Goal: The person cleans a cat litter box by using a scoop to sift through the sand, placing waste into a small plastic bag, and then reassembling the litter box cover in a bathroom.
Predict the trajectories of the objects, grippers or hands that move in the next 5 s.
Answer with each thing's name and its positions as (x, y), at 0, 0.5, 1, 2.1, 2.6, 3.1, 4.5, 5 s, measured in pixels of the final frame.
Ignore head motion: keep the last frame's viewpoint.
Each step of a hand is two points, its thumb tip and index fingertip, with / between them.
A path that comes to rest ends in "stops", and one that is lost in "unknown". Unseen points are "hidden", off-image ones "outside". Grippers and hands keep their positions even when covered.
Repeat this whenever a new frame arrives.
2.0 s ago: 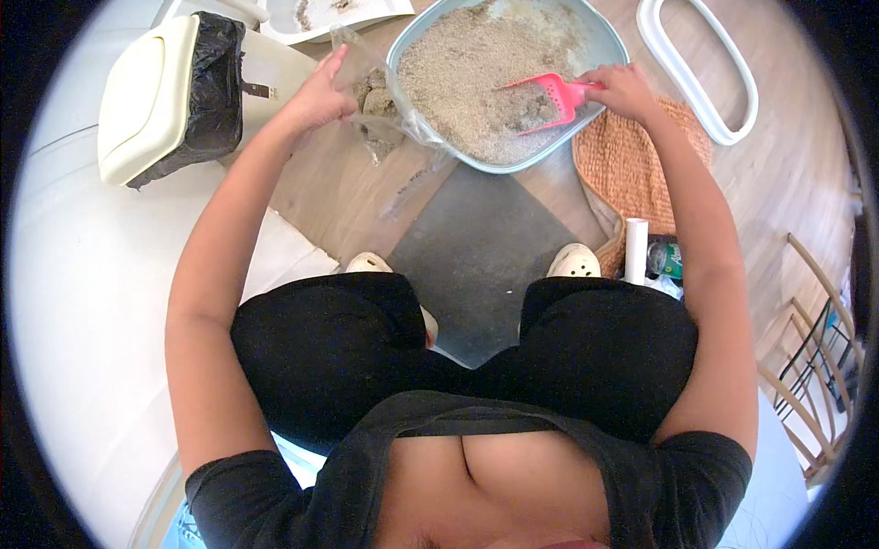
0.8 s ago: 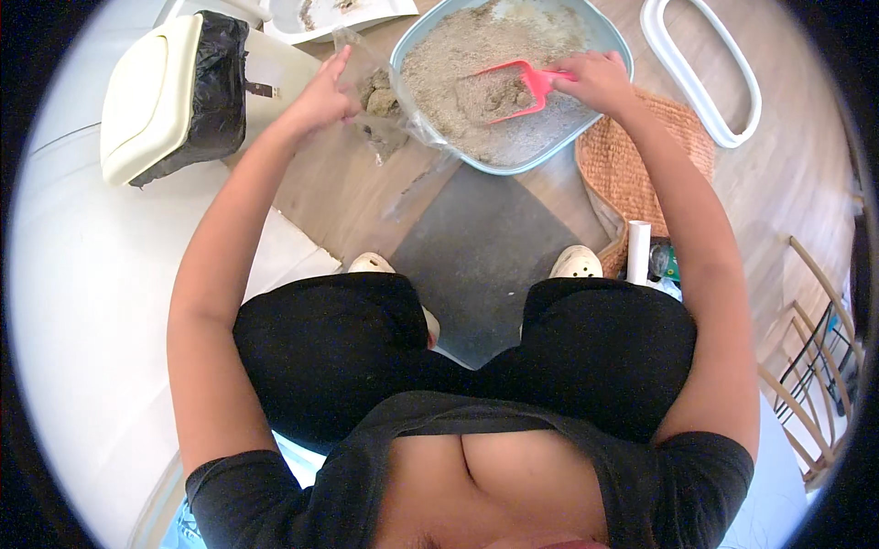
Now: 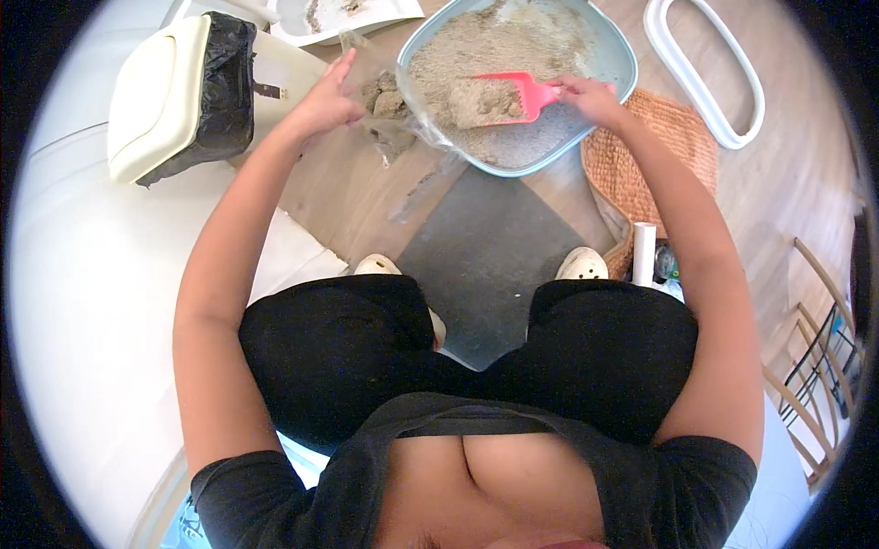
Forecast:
pink litter scoop: (505, 99) (514, 90) (511, 84) (483, 86) (506, 77) (514, 68) (482, 38) (402, 68)
right hand: (554, 93)/(545, 84) (556, 76)/(554, 68) (563, 85)/(554, 77) (528, 81)/(528, 75) (560, 84)/(553, 77) (572, 73)/(567, 65) (564, 32)/(559, 25) (421, 42)/(436, 36)

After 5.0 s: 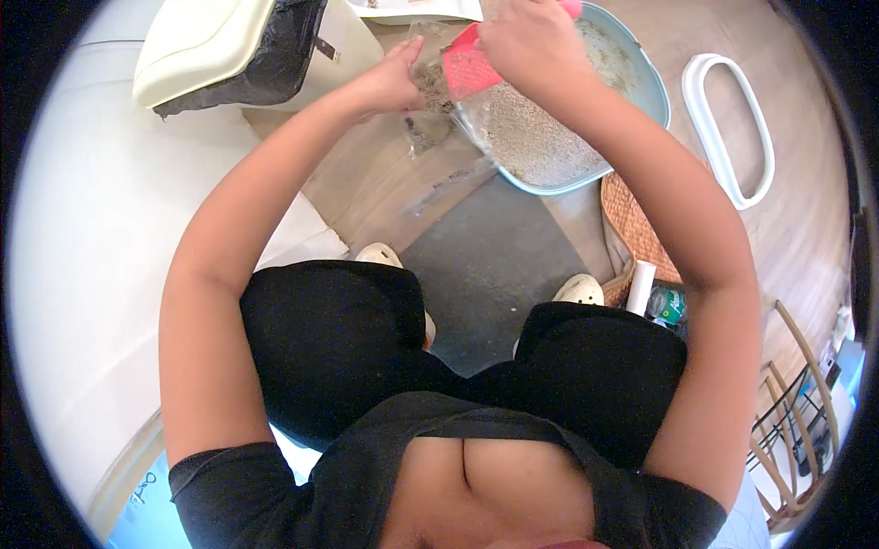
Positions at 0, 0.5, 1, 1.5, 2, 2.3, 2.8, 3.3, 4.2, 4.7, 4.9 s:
pink litter scoop: (471, 63) (652, 87) (625, 97) (641, 97) (616, 84) (580, 99) (575, 115) (570, 107) (579, 96) (568, 104) (579, 93)
left hand: (415, 103)/(417, 41) (415, 100)/(415, 41) (413, 98)/(416, 39) (487, 111)/(483, 100) (486, 160)/(493, 174) (488, 163)/(497, 176) (489, 163)/(497, 178) (485, 161)/(491, 174) (505, 176)/(496, 191) (416, 67)/(416, 57) (410, 66)/(410, 56)
right hand: (497, 45)/(511, 43) (691, 78)/(694, 75) (660, 94)/(659, 89) (676, 92)/(676, 88) (643, 75)/(651, 73) (603, 88)/(608, 82) (597, 107)/(599, 104) (610, 102)/(604, 103) (623, 100)/(620, 101) stops

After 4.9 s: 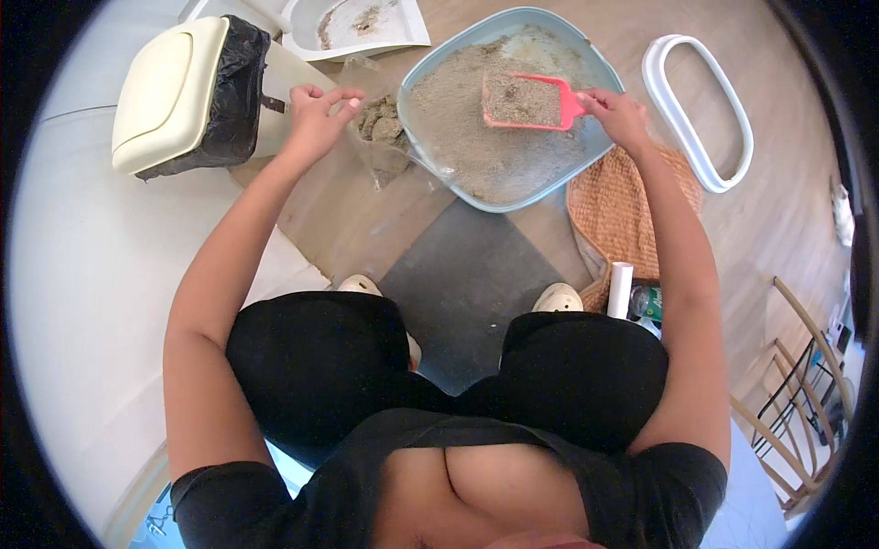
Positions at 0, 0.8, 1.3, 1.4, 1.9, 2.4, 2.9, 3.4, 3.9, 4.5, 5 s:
pink litter scoop: (530, 103) (538, 90) (542, 89) (525, 105) (525, 98) (537, 88) (533, 90) (384, 82) (459, 52) (554, 51) (547, 45)
left hand: (356, 107)/(356, 97) (361, 115)/(364, 94) (363, 119)/(366, 95) (363, 119)/(366, 94) (359, 122)/(364, 96) (359, 125)/(366, 97) (364, 129)/(367, 90) (362, 132)/(341, 76) (358, 129)/(337, 74) (340, 147)/(330, 83) (355, 141)/(358, 92)
right hand: (575, 99)/(575, 99) (584, 98)/(583, 97) (584, 95)/(586, 94) (586, 96)/(587, 95) (581, 96)/(585, 93) (581, 92)/(586, 91) (582, 86)/(588, 87) (425, 78)/(435, 56) (518, 42)/(533, 29) (586, 33)/(597, 35) (572, 25)/(582, 25)

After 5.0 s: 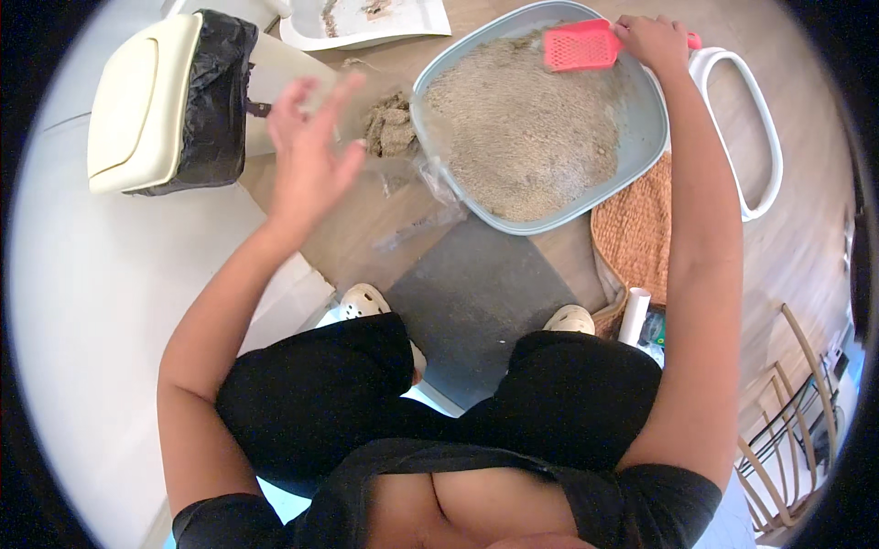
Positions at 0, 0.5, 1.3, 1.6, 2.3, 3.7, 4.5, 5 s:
pink litter scoop: (582, 45) (573, 37) (515, 76) (540, 81) (560, 95) (556, 73) (629, 121) (631, 108)
left hand: (360, 157)/(364, 100) (471, 202)/(475, 216) (481, 194)/(485, 207) (477, 189)/(482, 205) (375, 162)/(371, 149) (342, 124)/(348, 111) (338, 124)/(344, 111) (490, 240)/(484, 265)
right hand: (614, 27)/(624, 27) (601, 14)/(610, 11) (536, 65)/(534, 57) (585, 82)/(580, 69) (617, 91)/(614, 88) (610, 78)/(607, 71) (661, 102)/(663, 94) (655, 93)/(656, 85)

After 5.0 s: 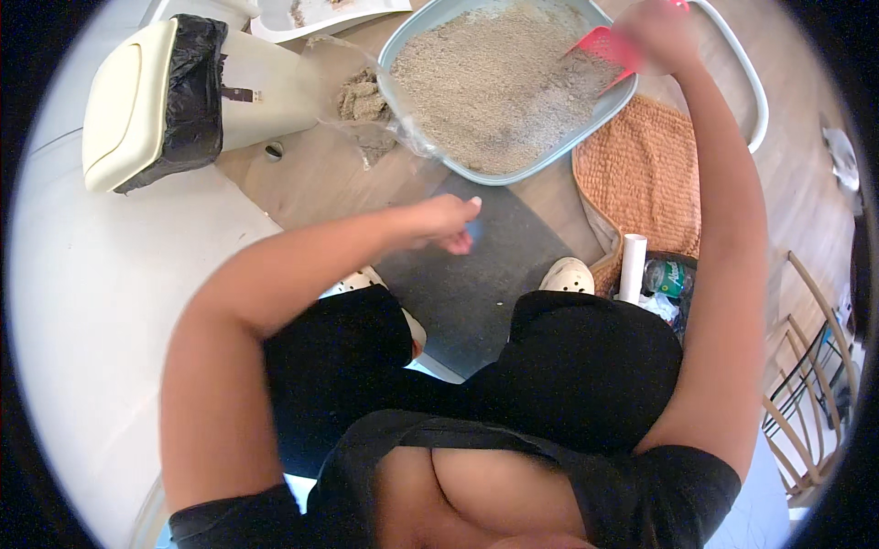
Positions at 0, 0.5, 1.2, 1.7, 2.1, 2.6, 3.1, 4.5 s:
pink litter scoop: (604, 58) (586, 91) (558, 94) (525, 89) (546, 102) (523, 124) (529, 88) (495, 125)
left hand: (476, 195)/(473, 223) (476, 172)/(494, 192) (462, 193)/(455, 196) (348, 153)/(343, 138) (350, 158)/(356, 143) (353, 152)/(362, 135) stops
right hand: (624, 39)/(625, 33) (607, 75)/(610, 68) (601, 83)/(595, 81) (581, 68)/(576, 65) (592, 83)/(589, 76) (566, 100)/(564, 95) (563, 65)/(566, 57) (520, 89)/(521, 82)

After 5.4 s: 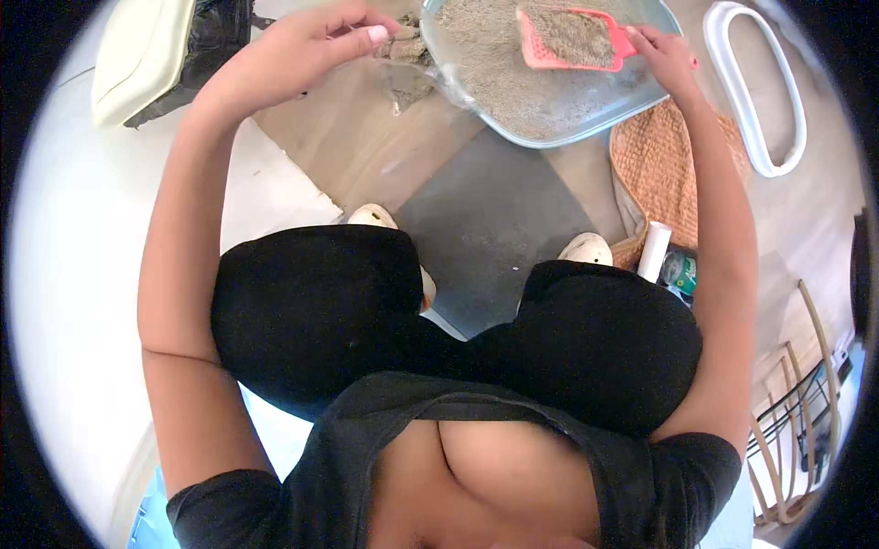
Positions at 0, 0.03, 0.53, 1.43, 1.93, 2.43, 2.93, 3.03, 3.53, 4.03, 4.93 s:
pink litter scoop: (574, 38) (572, 44) (559, 28) (592, 36) (556, 39) (558, 31) (560, 39) (551, 28) (545, 27) outside outside
clear plastic waste bag: (408, 58) (408, 58) (408, 58) (408, 58) (408, 58) (408, 58) (339, 54) (332, 57) (343, 50) (337, 54) (343, 62)
left hand: (380, 42)/(391, 35) (377, 35)/(386, 30) (345, 12)/(338, 17) outside/(457, 534) (227, 442)/(282, 403) (362, 34)/(372, 10) (378, 33)/(376, 37) (377, 26)/(371, 39) (361, 47)/(361, 25) (363, 58)/(361, 5) (372, 54)/(352, 5)
right hand: (621, 29)/(621, 25) (623, 29)/(623, 25) (621, 15)/(622, 12) (650, 38)/(649, 41) (619, 41)/(617, 41) (619, 34)/(613, 35) (612, 47)/(612, 49) (610, 32)/(610, 34) (601, 26)/(604, 28) outside outside

